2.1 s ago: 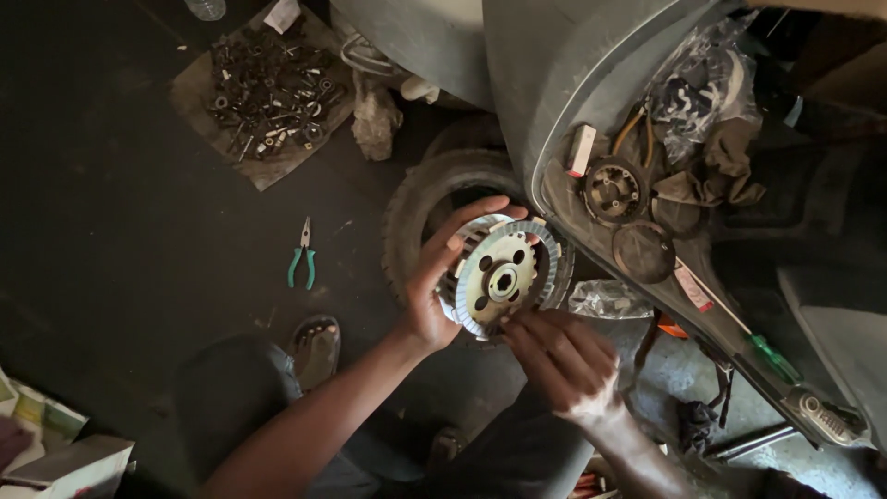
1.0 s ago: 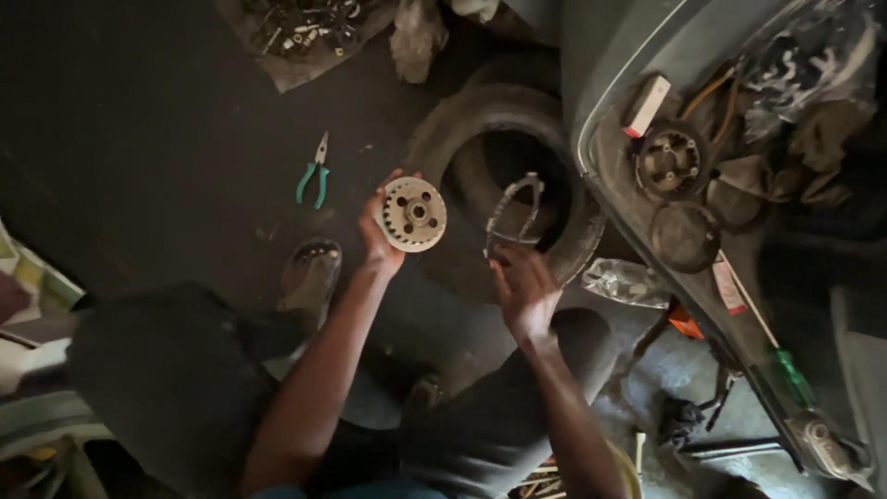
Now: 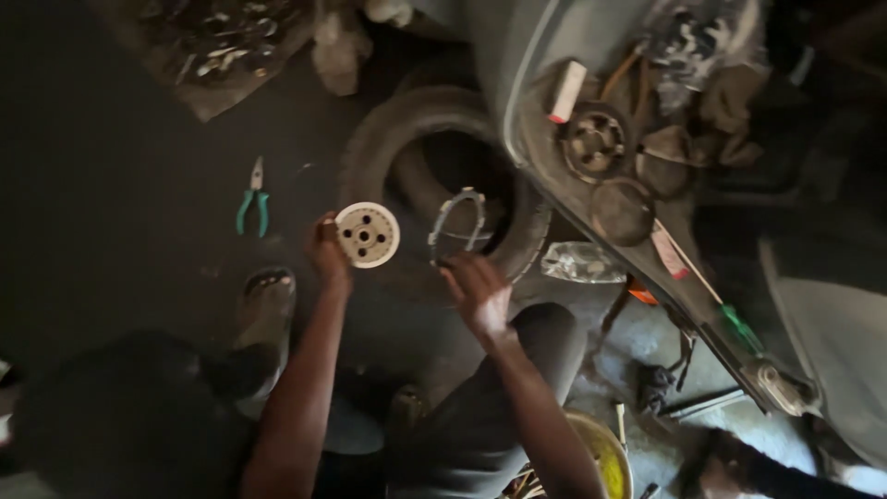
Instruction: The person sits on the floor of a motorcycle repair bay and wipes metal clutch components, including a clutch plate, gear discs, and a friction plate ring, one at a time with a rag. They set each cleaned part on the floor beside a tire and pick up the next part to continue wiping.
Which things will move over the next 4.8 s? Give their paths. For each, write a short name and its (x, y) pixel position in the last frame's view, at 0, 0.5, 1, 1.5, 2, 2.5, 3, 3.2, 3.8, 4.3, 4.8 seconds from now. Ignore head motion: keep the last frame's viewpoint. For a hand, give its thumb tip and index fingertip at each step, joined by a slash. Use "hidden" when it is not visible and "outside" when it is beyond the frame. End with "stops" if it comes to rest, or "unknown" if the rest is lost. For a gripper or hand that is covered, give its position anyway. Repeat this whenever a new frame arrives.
silver toothed clutch hub: (366, 234) (361, 260) stops
tabbed friction plate ring: (457, 227) (444, 233) (428, 239) (406, 227) (454, 212) (410, 318) (445, 279) (438, 274) (437, 265) (430, 260) (370, 230)
brown cloth rag: (718, 122) (718, 122) (705, 117) (720, 118) (820, 251) (669, 329) (590, 307) (603, 306) (469, 397) hidden (396, 350)
left hand: (329, 221)/(333, 215) (397, 218)/(389, 172) (390, 216)/(417, 179) (346, 208)/(396, 168) (412, 187)/(463, 136) (403, 276)/(427, 257) (432, 262)/(459, 209) (435, 261)/(459, 214) (394, 258)/(463, 209) (364, 240)/(443, 194) (341, 217)/(375, 145)
right hand: (445, 269)/(450, 258) (440, 277)/(448, 263) (674, 154)/(701, 133) (764, 98)/(807, 85) (658, 284)/(687, 248) (454, 264)/(473, 239) (573, 232)/(580, 215) (487, 252)/(505, 243) (438, 265)/(451, 245) (420, 310)/(415, 295) (432, 249)/(439, 235)

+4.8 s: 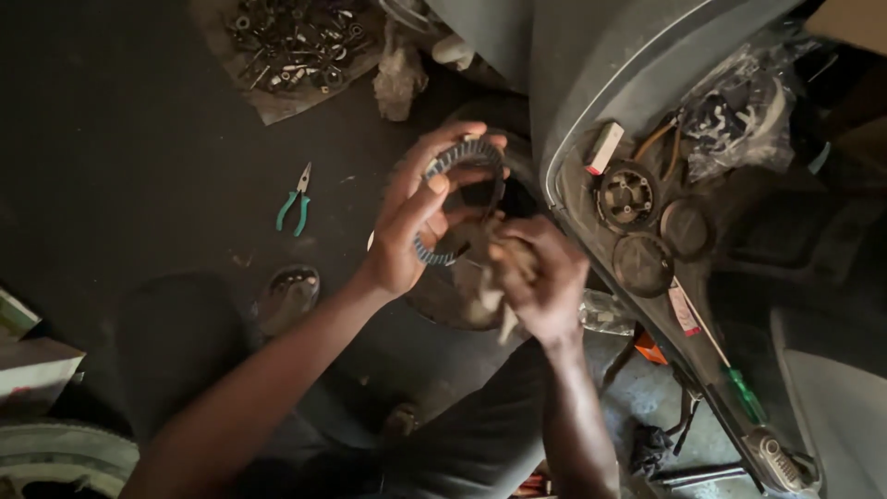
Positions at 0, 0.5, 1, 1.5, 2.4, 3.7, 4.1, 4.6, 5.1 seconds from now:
tabbed friction plate ring: (459, 202) (458, 184) (463, 188) (468, 192) (479, 204) (484, 221) (488, 208) (483, 200) (487, 206)
brown cloth rag: (496, 277) (435, 319) (491, 266) (474, 323) (443, 290) (555, 214) (533, 252) (506, 268) (463, 323)
left hand: (440, 182)/(477, 130) (412, 171)/(446, 103) (488, 216)/(454, 113) (442, 175)/(483, 119) (422, 170)/(500, 142) (442, 179)/(522, 172) (431, 179)/(515, 144) (413, 169)/(505, 132) (422, 176)/(508, 136)
right hand: (497, 243)/(506, 232) (468, 278)/(475, 266) (514, 237)/(513, 236) (463, 301)/(473, 284) (445, 285)/(438, 267) (536, 207)/(541, 180) (531, 252)/(516, 232) (494, 265)/(506, 238) (453, 293)/(460, 269)

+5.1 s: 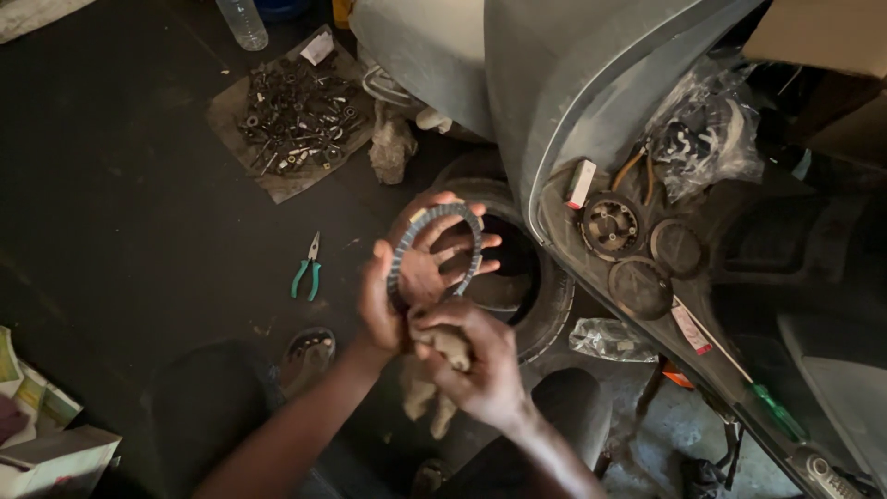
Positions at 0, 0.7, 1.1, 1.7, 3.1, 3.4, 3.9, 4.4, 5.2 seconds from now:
tabbed friction plate ring: (435, 261) (438, 256) (463, 283) (467, 288) (421, 311) (425, 296) stops
brown cloth rag: (435, 371) (472, 334) (475, 373) (491, 292) (461, 389) (466, 366) (458, 352) stops
left hand: (369, 244)/(446, 195) (383, 240)/(423, 199) (400, 259)/(468, 203) (437, 262)/(484, 218) (396, 294)/(410, 268) (394, 292)/(391, 279) (390, 289)/(390, 276) (387, 299)/(390, 278) (389, 304)/(390, 287)
right hand: (422, 344)/(424, 321) (472, 314)/(476, 307) (503, 304)/(491, 303) (492, 260)/(494, 249) (455, 330)/(449, 335) (461, 311)/(456, 315) (456, 303)/(452, 306) stops

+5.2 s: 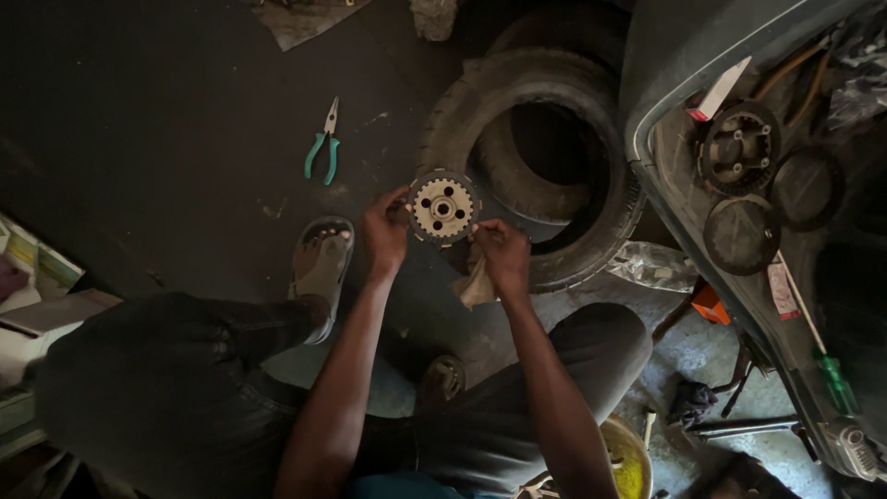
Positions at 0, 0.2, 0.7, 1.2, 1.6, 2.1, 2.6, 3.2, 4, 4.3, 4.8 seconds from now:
silver toothed clutch hub: (443, 208) (443, 208) (443, 208) (443, 208) (443, 208) (443, 208) (443, 208) (443, 208) (435, 207) (422, 206) (400, 203)
tabbed friction plate ring: (443, 208) (443, 206) (444, 205) (446, 204) (445, 204) (447, 204) (442, 210) (415, 219) (412, 202) (407, 203) (396, 203)
brown cloth rag: (475, 281) (475, 281) (476, 280) (476, 280) (475, 278) (475, 278) (472, 284) (525, 276) (660, 314) (658, 322) (659, 324)
steel clutch plate ring with inner teeth: (741, 236) (741, 236) (741, 236) (741, 236) (741, 236) (741, 236) (741, 236) (741, 236) (726, 220) (710, 225) (717, 223)
left hand: (403, 211)/(406, 191) (402, 215)/(405, 195) (411, 224)/(408, 195) (418, 221)/(411, 197) (419, 228)/(414, 201) (391, 206)/(406, 200) (389, 209)/(405, 204) (383, 216)/(369, 199) (426, 223)/(391, 174) (424, 218)/(391, 171) (410, 222)/(375, 174)
right hand: (476, 227)/(474, 227) (475, 225)/(475, 224) (477, 225)/(477, 222) (477, 225)/(478, 221) (476, 225)/(474, 225) (476, 224)/(476, 224) (475, 230)/(480, 229) (565, 220)/(571, 213) (672, 249)/(679, 239) (659, 253)/(667, 241) (672, 259)/(677, 245)

